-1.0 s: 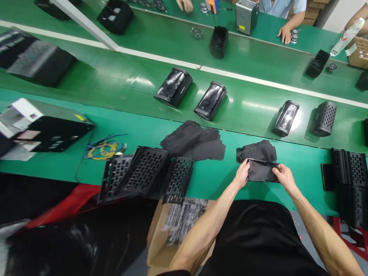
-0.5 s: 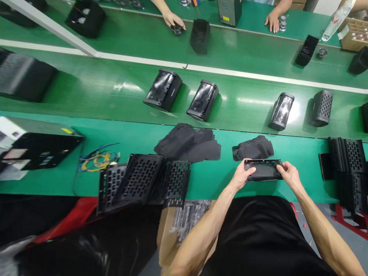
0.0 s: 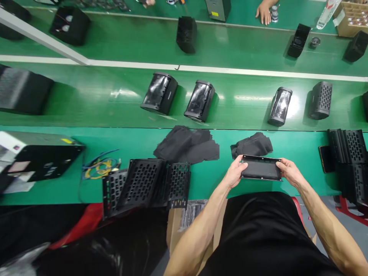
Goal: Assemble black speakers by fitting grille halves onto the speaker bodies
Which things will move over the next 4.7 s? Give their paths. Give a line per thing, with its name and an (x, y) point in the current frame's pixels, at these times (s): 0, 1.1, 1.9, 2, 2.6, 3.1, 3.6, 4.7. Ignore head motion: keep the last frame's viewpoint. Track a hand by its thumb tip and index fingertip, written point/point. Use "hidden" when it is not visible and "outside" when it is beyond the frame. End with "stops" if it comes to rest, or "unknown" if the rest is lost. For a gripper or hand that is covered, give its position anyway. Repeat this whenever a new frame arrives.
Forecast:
left hand: (250, 163)/(249, 157) (247, 170)/(248, 158) (247, 173)/(249, 156) (247, 172)/(248, 156) (248, 172)/(248, 157) (247, 172)/(247, 158) (248, 167)/(249, 154) (250, 169)/(248, 152)
right hand: (275, 164)/(275, 164) (278, 168)/(274, 168) (280, 166)/(276, 165) (280, 165)/(277, 165) (280, 164)/(280, 168) (281, 163)/(279, 168) (285, 161)/(279, 163) (283, 160)/(280, 164)

